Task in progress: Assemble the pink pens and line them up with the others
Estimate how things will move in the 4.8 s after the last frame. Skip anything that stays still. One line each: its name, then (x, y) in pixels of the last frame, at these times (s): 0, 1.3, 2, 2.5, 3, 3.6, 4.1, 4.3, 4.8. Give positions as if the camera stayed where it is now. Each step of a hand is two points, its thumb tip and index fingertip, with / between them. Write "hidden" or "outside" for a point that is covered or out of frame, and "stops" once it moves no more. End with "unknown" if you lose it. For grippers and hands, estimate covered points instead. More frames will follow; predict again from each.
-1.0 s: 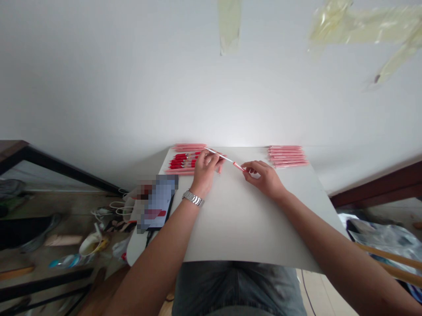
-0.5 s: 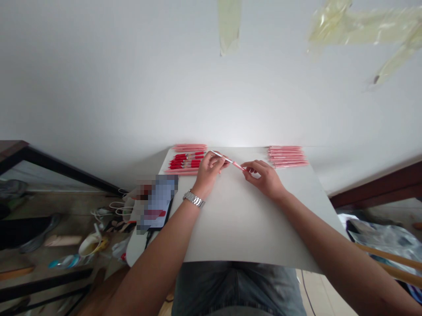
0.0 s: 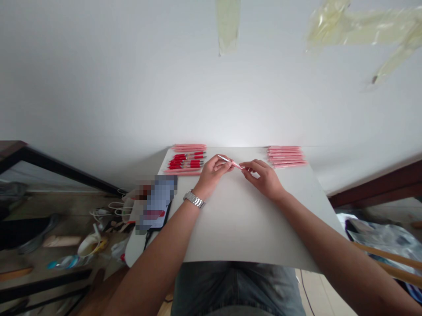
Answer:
pink pen barrel: (244, 169) (243, 169) (243, 168) (249, 163) (253, 158) stops
white pen refill: (226, 160) (226, 158) (226, 159) (237, 147) (244, 140) stops
left hand: (232, 164)/(230, 163) (224, 157)/(224, 158) (225, 157)/(225, 158) (223, 157)/(223, 157) (227, 161)/(226, 160) (244, 177)/(248, 165) (246, 178)/(249, 167) (247, 178)/(248, 168) (239, 172)/(241, 173)
right hand: (245, 172)/(240, 167) (245, 171)/(241, 167) (245, 171)/(240, 166) (250, 165)/(248, 162) (254, 162)/(253, 159) stops

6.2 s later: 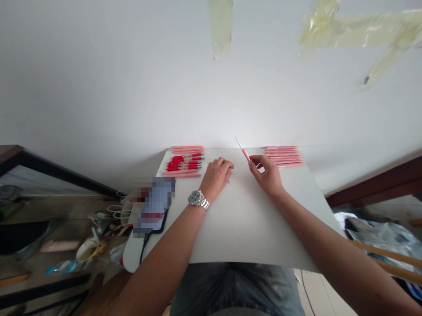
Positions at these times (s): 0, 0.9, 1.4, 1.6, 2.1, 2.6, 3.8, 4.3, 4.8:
pink pen barrel: (249, 160) (250, 161) (249, 160) (249, 161) (247, 163) (246, 165) (243, 167) stops
white pen refill: (239, 142) (239, 143) (239, 143) (239, 143) (236, 146) (233, 151) (227, 158) stops
small metal spring: hidden hidden hidden (235, 192) (234, 171) (223, 153) (219, 154) hidden hidden
left hand: (230, 169)/(233, 169) (240, 204)/(236, 193) (236, 196)/(233, 196) (236, 192)/(234, 193) (234, 171)/(232, 173) (223, 158)/(224, 155) (218, 154)/(217, 154) (221, 156)/(220, 156) (223, 158)/(224, 157)
right hand: (250, 163)/(249, 160) (251, 163)/(249, 161) (251, 163)/(249, 160) (251, 163)/(249, 161) (248, 165)/(247, 162) (246, 168)/(245, 166) (244, 170)/(242, 168) stops

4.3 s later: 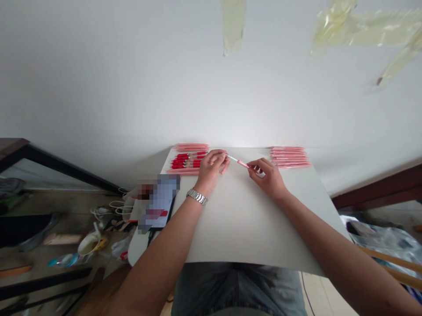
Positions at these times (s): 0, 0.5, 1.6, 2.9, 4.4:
pink pen barrel: (247, 167) (247, 168) (246, 167) (259, 158) (259, 157)
white pen refill: (232, 158) (233, 159) (232, 158) (251, 139) (250, 140)
pink pen tip section: hidden hidden (249, 181) hidden (237, 161)
left hand: (226, 154)/(225, 154) (229, 156)/(229, 156) (229, 156)/(228, 155) (260, 193)/(263, 186) (237, 164)/(238, 161)
right hand: (250, 169)/(247, 167) (250, 170)/(247, 168) (248, 170)/(245, 168) (260, 159)/(259, 157) (259, 159)/(258, 157)

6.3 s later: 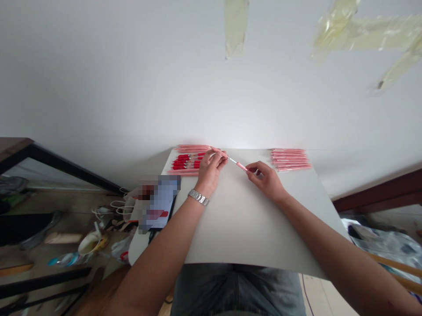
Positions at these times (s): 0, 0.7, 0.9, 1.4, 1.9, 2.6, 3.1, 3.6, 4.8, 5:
pink pen tip section: (217, 151) (225, 155) stops
left hand: (222, 152)/(219, 153) (229, 156)/(226, 157) (233, 159)/(230, 159) (233, 160)/(231, 161) (234, 160)/(231, 160) (234, 160)/(231, 159) (230, 157)/(226, 158) (232, 159)/(229, 158) (228, 156)/(228, 156) (229, 156)/(229, 155)
right hand: (248, 173)/(247, 171) (248, 172)/(247, 171) (249, 173)/(247, 171) (248, 172)/(247, 170) (249, 170)/(246, 169) (250, 168)/(245, 167) (247, 171)/(249, 162) (251, 167)/(251, 167) (250, 169)/(253, 161) (251, 168)/(253, 164)

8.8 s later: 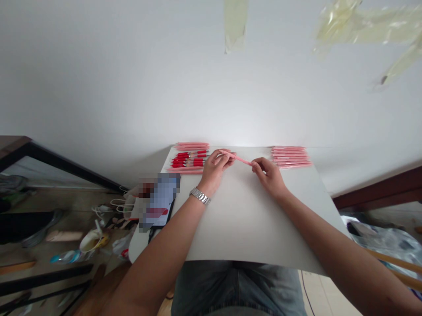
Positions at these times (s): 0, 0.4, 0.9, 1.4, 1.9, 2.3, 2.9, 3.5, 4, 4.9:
pink pen barrel: (247, 162) (246, 161) (251, 163) (247, 161) (246, 162) (245, 161) (246, 161) (246, 160) (247, 159) (254, 169)
pink pen tip section: (228, 154) (226, 153) (228, 154) (227, 154) (226, 154) (226, 154) (227, 153) (227, 153) (227, 153) (238, 179)
left hand: (230, 155)/(230, 155) (228, 153)/(227, 154) (229, 154)/(228, 155) (225, 151)/(227, 153) (225, 152)/(226, 154) (225, 152)/(226, 154) (228, 153)/(230, 154) (227, 152)/(229, 154) (229, 154)/(229, 155) (248, 174)/(249, 174)
right hand: (253, 164)/(253, 168) (250, 167)/(252, 160) (252, 164)/(252, 166) (251, 165)/(251, 162) (250, 166)/(251, 163) (251, 165)/(251, 163) (256, 161)/(252, 168) (256, 162)/(252, 166) (255, 162)/(257, 161) (261, 159)/(260, 164)

